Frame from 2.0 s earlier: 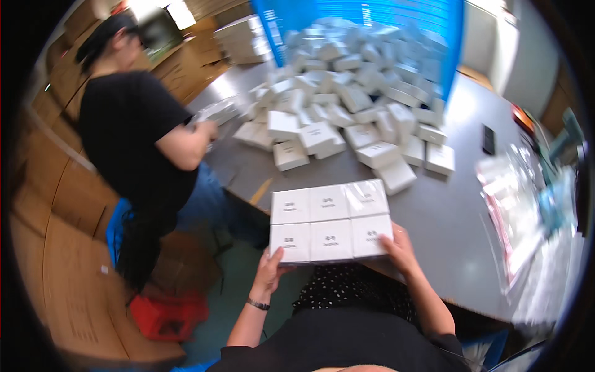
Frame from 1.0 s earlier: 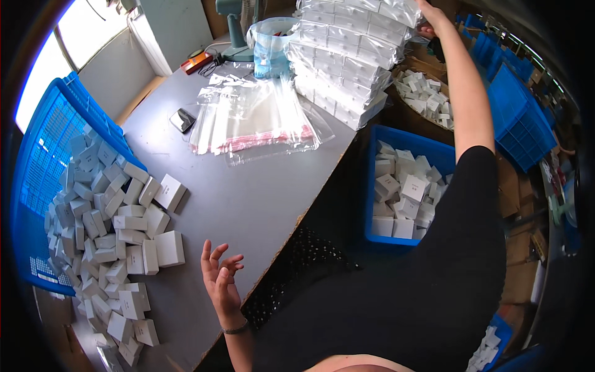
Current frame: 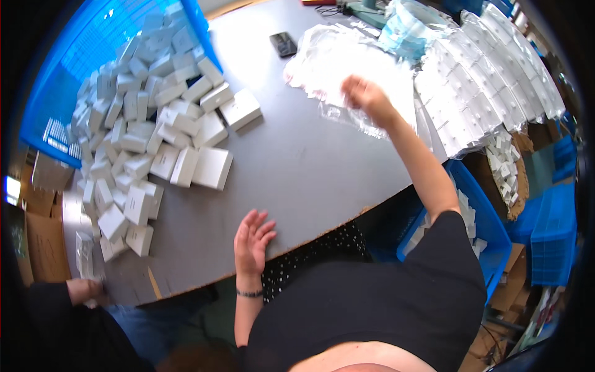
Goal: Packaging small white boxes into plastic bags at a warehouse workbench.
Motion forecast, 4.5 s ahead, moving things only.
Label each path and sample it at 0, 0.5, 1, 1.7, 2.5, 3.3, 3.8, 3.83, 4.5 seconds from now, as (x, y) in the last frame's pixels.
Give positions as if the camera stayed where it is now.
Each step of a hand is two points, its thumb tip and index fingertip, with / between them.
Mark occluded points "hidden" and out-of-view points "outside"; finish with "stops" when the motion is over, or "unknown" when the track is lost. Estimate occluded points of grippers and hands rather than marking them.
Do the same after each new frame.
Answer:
clear plastic bag: (349, 79) (260, 226) (263, 222) (263, 222) (263, 222) (244, 205) (239, 210) (238, 210) (234, 211)
small white box: (241, 109) (241, 109) (264, 126) (293, 123) (320, 122) (294, 144) (302, 162) (302, 162) (297, 166)
small white box: (213, 168) (213, 168) (211, 166) (215, 175) (283, 185) (295, 181) (303, 178) stops
left hand: (240, 224)/(252, 210) (213, 271)/(194, 268) (230, 183)/(213, 173) (248, 160)/(226, 143) (283, 212)/(272, 155) (251, 202)/(216, 188) (264, 213)/(258, 210) (263, 212)/(257, 209) (229, 247)/(235, 227)
right hand: (343, 95)/(340, 98) (274, 193)/(272, 188) (282, 144)/(273, 108) (305, 143)/(304, 114) (332, 144)/(324, 112) (299, 158)/(300, 122) (295, 233)/(279, 222) (294, 238)/(279, 228) (305, 185)/(304, 151)

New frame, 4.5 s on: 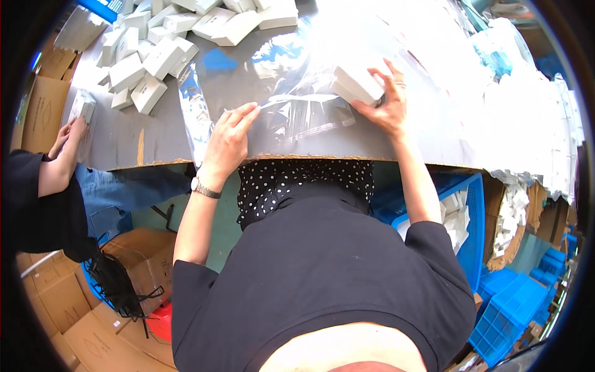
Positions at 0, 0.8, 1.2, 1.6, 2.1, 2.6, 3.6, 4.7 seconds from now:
clear plastic bag: (265, 98) (263, 97) (275, 88) (266, 112) (236, 123) (235, 132) (229, 139) (225, 122)
small white box: (358, 80) (294, 80) (296, 43) (252, 60) (222, 74) (211, 66) stops
small white box: (351, 94) (288, 100) (289, 63) (253, 81) (226, 93) (213, 89) hidden hidden
small white box: hidden hidden hidden hidden hidden hidden (243, 22) (189, 108)
small white box: (236, 28) (236, 28) (236, 28) (236, 28) (236, 28) (236, 28) (236, 28) (187, 131)
left hand: (242, 132)/(260, 112) (271, 150)/(271, 126) (253, 173)/(258, 138) (267, 197)/(280, 172) (272, 210)/(270, 180) (260, 211)/(254, 187) (237, 230)/(217, 207) (259, 200)/(240, 169)
right hand: (353, 104)/(369, 71) (292, 110)/(299, 76) (288, 73)/(292, 42) (264, 90)/(262, 50) (239, 102)/(232, 69) (264, 144)/(247, 127) (259, 38)/(251, 10) (210, 132)/(199, 87)

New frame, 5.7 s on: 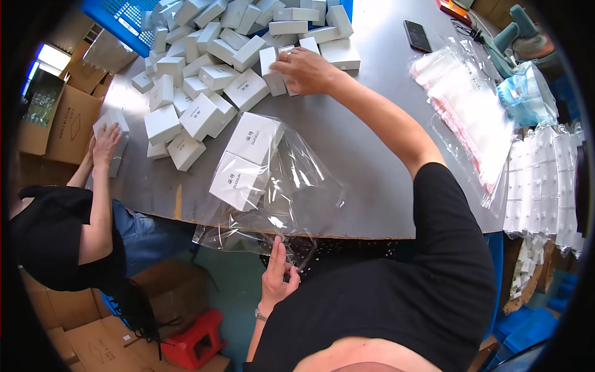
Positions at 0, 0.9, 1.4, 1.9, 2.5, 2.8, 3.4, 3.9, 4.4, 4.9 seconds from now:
clear plastic bag: (270, 186) (272, 191) (273, 192) (272, 195) (255, 213) (241, 220) (246, 200) (242, 194) (250, 183) (248, 186)
small white box: (310, 50) (361, 108) (353, 106) (344, 105) (363, 244) (268, 251) hidden hidden hidden hidden
small white box: (340, 53) (340, 53) (331, 54) (345, 82) (337, 216) (258, 228) (237, 207) (224, 210) (226, 212) (219, 214)
small white box: (292, 73) (290, 99) stops
left hand: (291, 268)/(281, 242) (285, 272)/(271, 245) (284, 272)/(271, 246) (287, 271)/(272, 245) (286, 280)/(259, 258) (285, 273)/(260, 260) (280, 258)/(261, 240) (262, 255)/(238, 240) (259, 256)/(230, 239) (246, 255)/(216, 239)
right hand: (296, 89)/(275, 68) (362, 129)/(359, 90) (336, 71)/(333, 41) (337, 96)/(361, 65) (365, 247)/(339, 187) (284, 253)/(249, 216) (253, 228)/(244, 185) (250, 225)/(240, 187) (251, 230)/(243, 188) (251, 213)/(233, 196)

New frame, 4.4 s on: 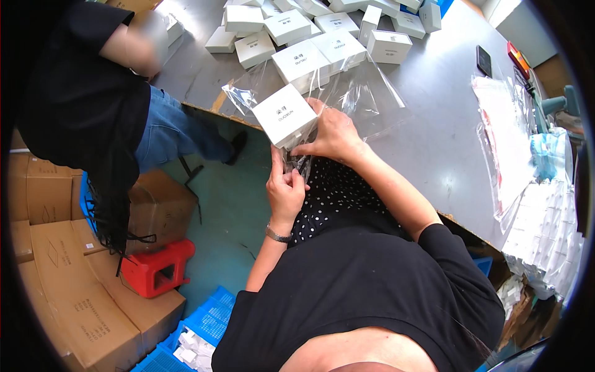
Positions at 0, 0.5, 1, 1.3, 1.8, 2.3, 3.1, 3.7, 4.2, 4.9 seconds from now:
clear plastic bag: (321, 98) (313, 102) (314, 103) (315, 102) (314, 101) (309, 93) (306, 100) (303, 104) (306, 103) (321, 97)
small white box: (284, 114) (273, 115) (264, 114) (265, 113) (269, 110) (269, 108) (260, 103) (254, 110) (262, 106) (276, 103)
left hand: (293, 174)/(273, 143) (280, 168)/(257, 139) (272, 156)/(260, 145) (277, 148)/(255, 132) (258, 139)/(238, 121) (262, 135)/(246, 117) (261, 146)/(250, 137) (253, 140)/(246, 142) (250, 139)/(248, 144) (278, 127)/(250, 105)
right hand: (299, 142)/(310, 100) (305, 128)/(294, 105) (298, 126)/(291, 106) (295, 131)/(288, 101) (293, 125)/(281, 103) (286, 122)/(275, 103) (278, 129)/(283, 91) (290, 90)/(300, 92) (299, 87)/(306, 86) (312, 81)/(315, 77)

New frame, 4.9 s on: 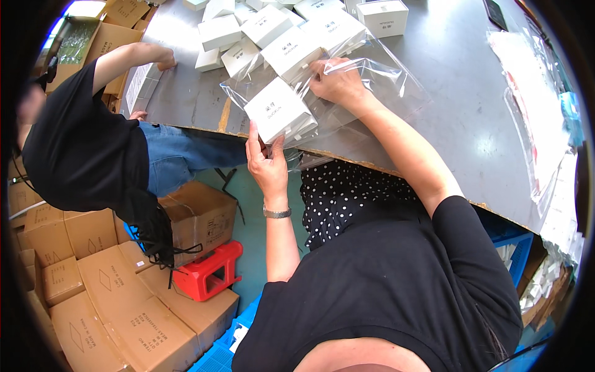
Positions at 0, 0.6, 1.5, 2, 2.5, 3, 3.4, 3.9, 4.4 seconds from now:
clear plastic bag: (321, 93) (320, 94) (328, 94) (322, 94) (310, 95) (313, 107) (317, 102) (323, 106) (326, 108)
small white box: (291, 51) (291, 51) (292, 59) (284, 67) stops
small white box: (277, 110) (277, 111) (279, 116) (248, 102) stops
small white box: (383, 19) (383, 19) (383, 19) (383, 19) (383, 19) (383, 19) (414, 56) stops
small white box: outside outside outside outside outside outside outside (374, 15) (378, 1)
left hand: (284, 136)/(250, 121) (281, 138)/(246, 121) (264, 73)/(263, 48) (298, 140)/(253, 115) (275, 166)/(273, 168) (268, 178)/(266, 176) (268, 180)/(267, 179) (268, 178)/(267, 178) (280, 175)/(285, 178)
right hand: (308, 78)/(311, 71) (307, 93)/(307, 83) (314, 131)/(295, 93) (325, 140)/(315, 122) (283, 134)/(269, 122) (352, 119)/(330, 99) (410, 50)/(424, 31) (393, 47)/(381, 14) (381, 26)/outside

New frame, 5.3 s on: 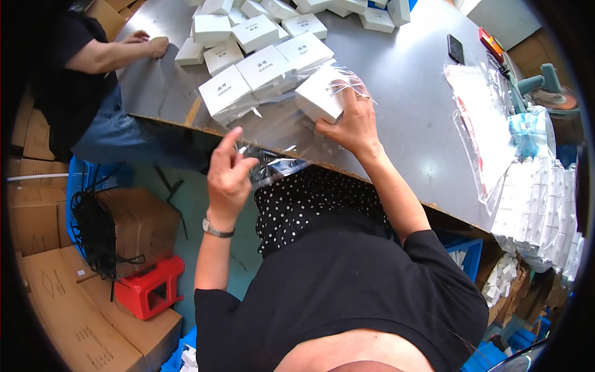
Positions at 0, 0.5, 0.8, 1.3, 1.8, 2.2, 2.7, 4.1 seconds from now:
clear plastic bag: (284, 116) (283, 109) (283, 110) (288, 133) (288, 130) (285, 123) (288, 121) (291, 126)
small white box: hidden hidden hidden hidden (340, 68) (364, 137) (392, 157) (430, 100)
small white box: hidden hidden hidden hidden (364, 58) (361, 85) stops
left hand: (242, 158)/(254, 154) (256, 176)/(255, 144) (252, 182)/(253, 153) (244, 203)/(239, 175) (243, 192)/(240, 165) (243, 190)/(241, 161) stops
right hand: (320, 125)/(331, 88) (322, 132)/(331, 115) (325, 140)/(325, 133) outside (383, 68)/(382, 56) (369, 133)/(369, 103) (400, 179)/(393, 139) (421, 120)/(440, 91)

